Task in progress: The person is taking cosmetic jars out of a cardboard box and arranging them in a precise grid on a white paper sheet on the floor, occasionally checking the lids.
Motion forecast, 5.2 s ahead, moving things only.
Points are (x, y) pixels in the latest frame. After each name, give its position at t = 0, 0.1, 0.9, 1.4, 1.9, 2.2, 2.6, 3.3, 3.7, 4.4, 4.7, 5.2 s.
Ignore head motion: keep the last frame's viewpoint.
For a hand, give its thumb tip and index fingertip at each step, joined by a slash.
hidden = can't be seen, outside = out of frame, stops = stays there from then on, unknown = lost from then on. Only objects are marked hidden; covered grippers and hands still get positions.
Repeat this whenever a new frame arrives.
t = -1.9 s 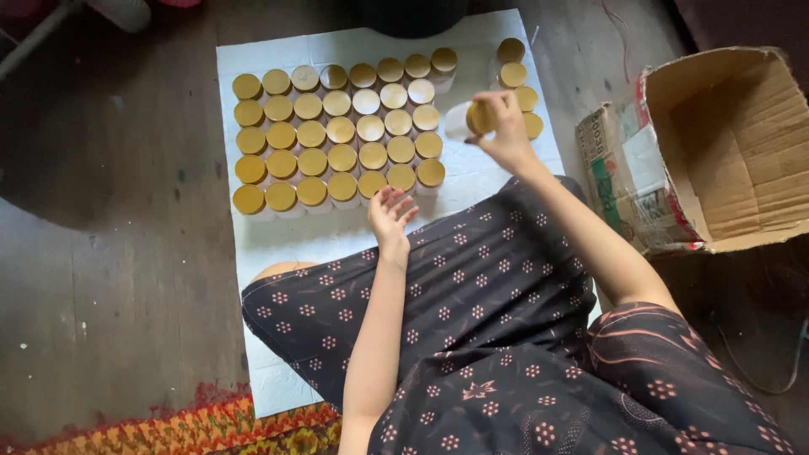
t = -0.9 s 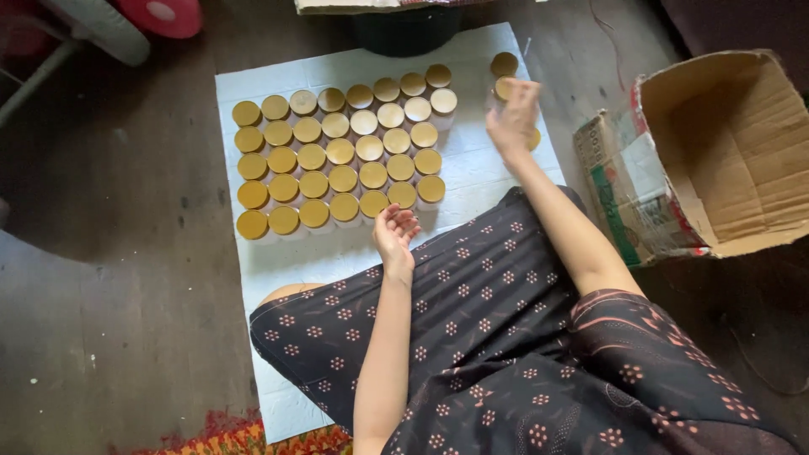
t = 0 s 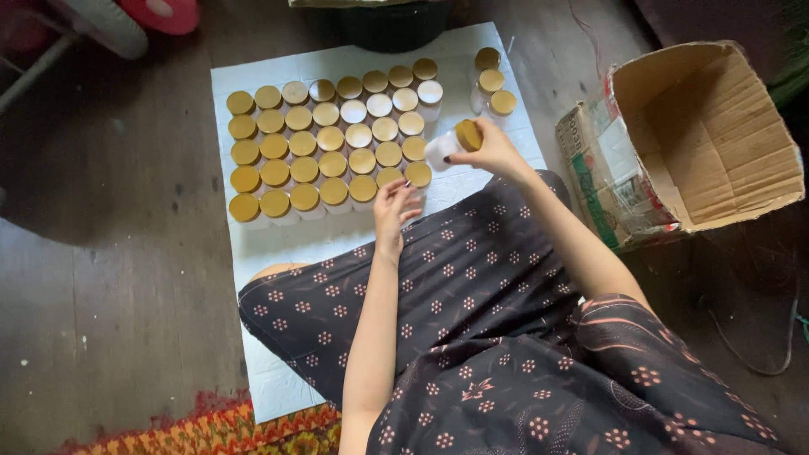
white jar with gold lid: (454, 144) (440, 158) (426, 191) (427, 186) (426, 190) (429, 189) (443, 190) (425, 209) (419, 202) (423, 209) (421, 204) (428, 202)
left hand: (408, 185)/(403, 181) (417, 181)/(410, 170) (409, 185)/(419, 197) (435, 195)/(415, 173) (425, 189)/(425, 182) (438, 199)/(418, 175) (459, 207)/(424, 174) (406, 182)/(418, 202) (408, 192)/(405, 190) (400, 178)/(435, 197) (408, 179)/(419, 195) (433, 196)/(414, 190)
right hand: (447, 160)/(464, 129) (437, 174)/(449, 141) (448, 197)/(427, 157) (437, 165)/(464, 191) (433, 180)/(431, 158) (439, 159)/(451, 174) (456, 165)/(462, 185) (430, 204)/(424, 187) (434, 174)/(425, 187) (432, 207)/(428, 186) (434, 194)/(429, 183) (442, 178)/(438, 198)

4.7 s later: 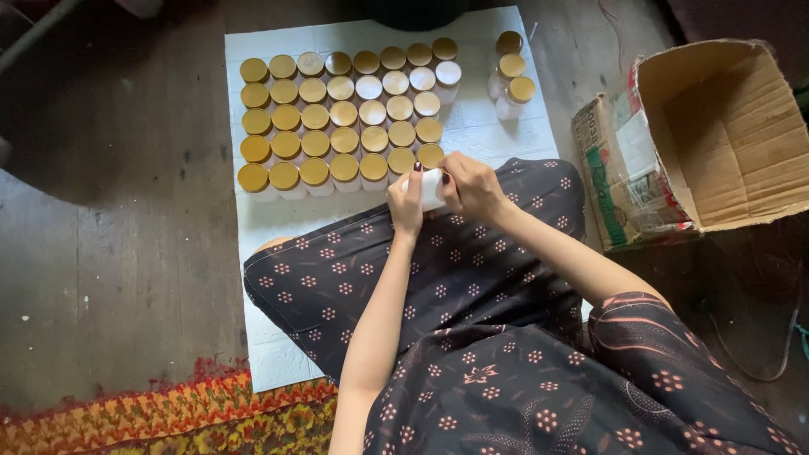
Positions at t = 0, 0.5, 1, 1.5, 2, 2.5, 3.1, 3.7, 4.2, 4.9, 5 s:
white jar with gold lid: (431, 188) (438, 187) (457, 165) (459, 109) (447, 107) stops
white jar with gold lid: (516, 97) (516, 97) (516, 97) (516, 97) (516, 97) (512, 94) (505, 98) (441, 166) (437, 179) stops
left hand: (420, 161)/(429, 179) (445, 179)/(426, 172) (455, 178)/(436, 150) (453, 192)/(436, 209) (454, 188)/(437, 207) (453, 185)/(435, 209) (451, 182)/(445, 175) (455, 187)/(421, 157) (447, 198)/(422, 176) (424, 180)/(436, 188) (426, 184)/(431, 184)
right hand: (446, 177)/(441, 166) (454, 162)/(449, 183) (458, 175)/(463, 142) (459, 125)/(463, 86) (470, 108)/(473, 67) (500, 97)/(533, 76) (492, 111)/(520, 72) (450, 151)/(451, 124) (458, 180)/(444, 137) (456, 187)/(437, 152) (455, 185)/(439, 148)

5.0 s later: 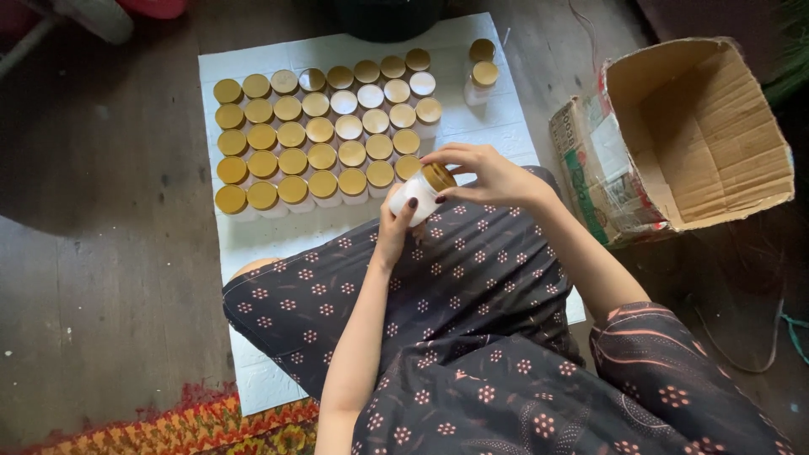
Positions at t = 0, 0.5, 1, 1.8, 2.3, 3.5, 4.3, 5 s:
white jar with gold lid: (421, 193) (426, 189) (430, 191) (443, 195) (438, 190) (421, 206) (420, 210) (427, 206)
left hand: (412, 195)/(417, 194) (445, 206)/(414, 184) (404, 177)/(425, 193) (458, 213)/(433, 177) (464, 230)/(428, 174) (419, 203)/(409, 190) (403, 175)/(416, 198) (437, 209)/(422, 195)
right hand: (439, 195)/(421, 160) (432, 158)/(425, 149) (446, 200)/(422, 164) (451, 155)/(457, 176) (439, 178)/(443, 167) (434, 179)/(435, 200) (434, 209)/(421, 184) (442, 176)/(438, 196)

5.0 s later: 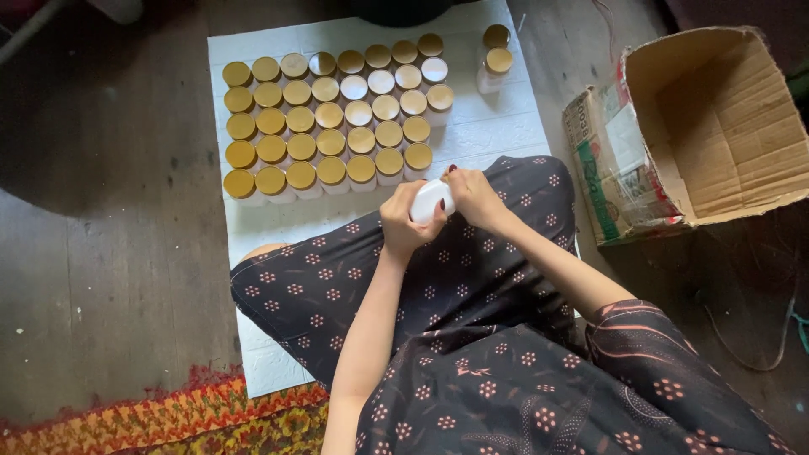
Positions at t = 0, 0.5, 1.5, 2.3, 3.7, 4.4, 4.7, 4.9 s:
white jar with gold lid: (434, 198) (447, 175) (448, 125) stops
white jar with gold lid: (494, 70) (494, 70) (494, 70) (502, 54) (421, 163) (415, 167) (415, 177) (414, 179)
left hand: (443, 201)/(429, 187) (444, 196)/(433, 165) (354, 181)/(359, 181) (359, 177)/(363, 180) (407, 174)/(405, 149) (393, 174)/(403, 158) (400, 172)/(404, 163) (395, 170)/(409, 177)
right hand: (449, 168)/(444, 189) (451, 171)/(456, 151) (441, 137)/(457, 110) (489, 69)/(516, 39) (414, 172)/(441, 135) (427, 178)/(431, 121) (435, 188)/(409, 150) (438, 189)/(407, 158)

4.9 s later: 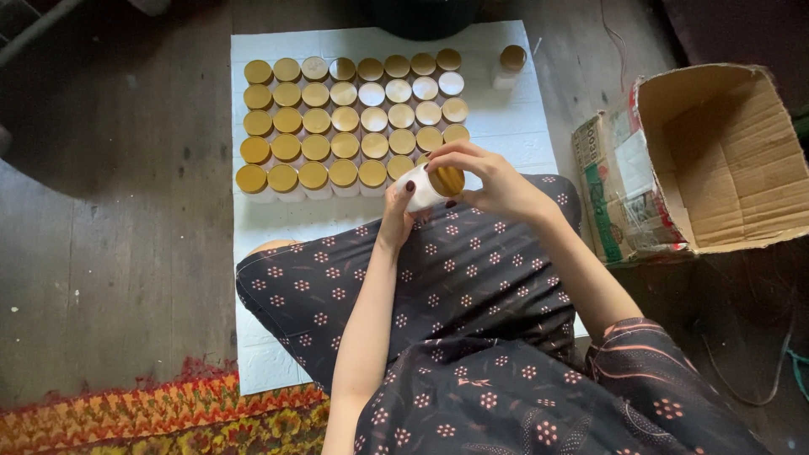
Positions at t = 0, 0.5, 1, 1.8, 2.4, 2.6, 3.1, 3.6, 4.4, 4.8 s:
white jar with gold lid: (430, 185) (431, 186) (444, 187) (426, 211) (422, 196) (426, 195) (420, 202) (421, 195) (429, 187) (463, 157)
left hand: (411, 175)/(423, 183) (423, 181)/(423, 184) (457, 198)/(436, 179) (408, 168)/(439, 195) (409, 179)/(419, 186) (431, 194)/(419, 183) (395, 160)/(433, 186) (412, 166)/(419, 193) (437, 183)/(421, 171) (370, 169)/(386, 156)
right hand: (453, 196)/(426, 163) (430, 193)/(440, 159) (443, 162)/(466, 188) (433, 217)/(427, 197) (437, 166)/(441, 176) (442, 163)/(447, 188) (437, 207)/(427, 184) (438, 178)/(436, 177) (440, 172)/(438, 178) (466, 174)/(465, 135)

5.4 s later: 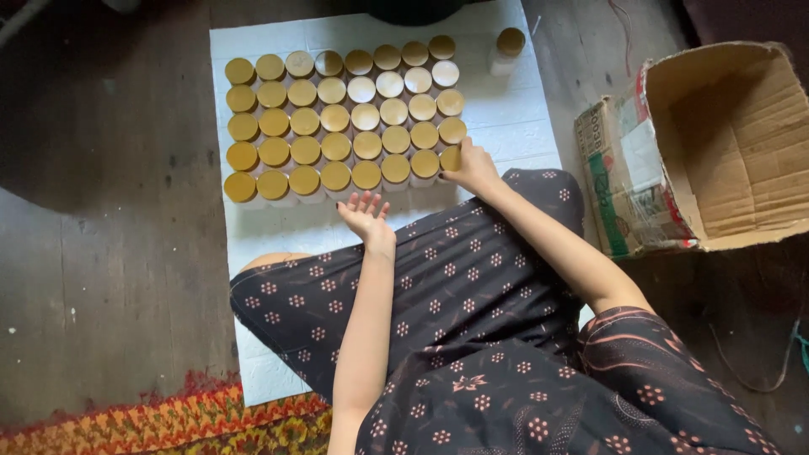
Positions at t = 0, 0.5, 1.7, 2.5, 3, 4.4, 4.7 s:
white jar with gold lid: (507, 52) (511, 24) (473, 95) (373, 252) (365, 258) (406, 223) (399, 247)
left hand: (335, 200)/(354, 193) (348, 196)/(358, 190) (400, 175)/(398, 167) (384, 193)/(401, 206) (371, 190)/(402, 193) (452, 210)/(407, 185) (374, 177)/(425, 194)
right hand: (441, 174)/(459, 149) (509, 62)/(520, 27) (460, 135)/(456, 88) (425, 208)/(399, 176) (420, 213)/(393, 191) (428, 160)/(447, 172) (419, 207)/(421, 193)

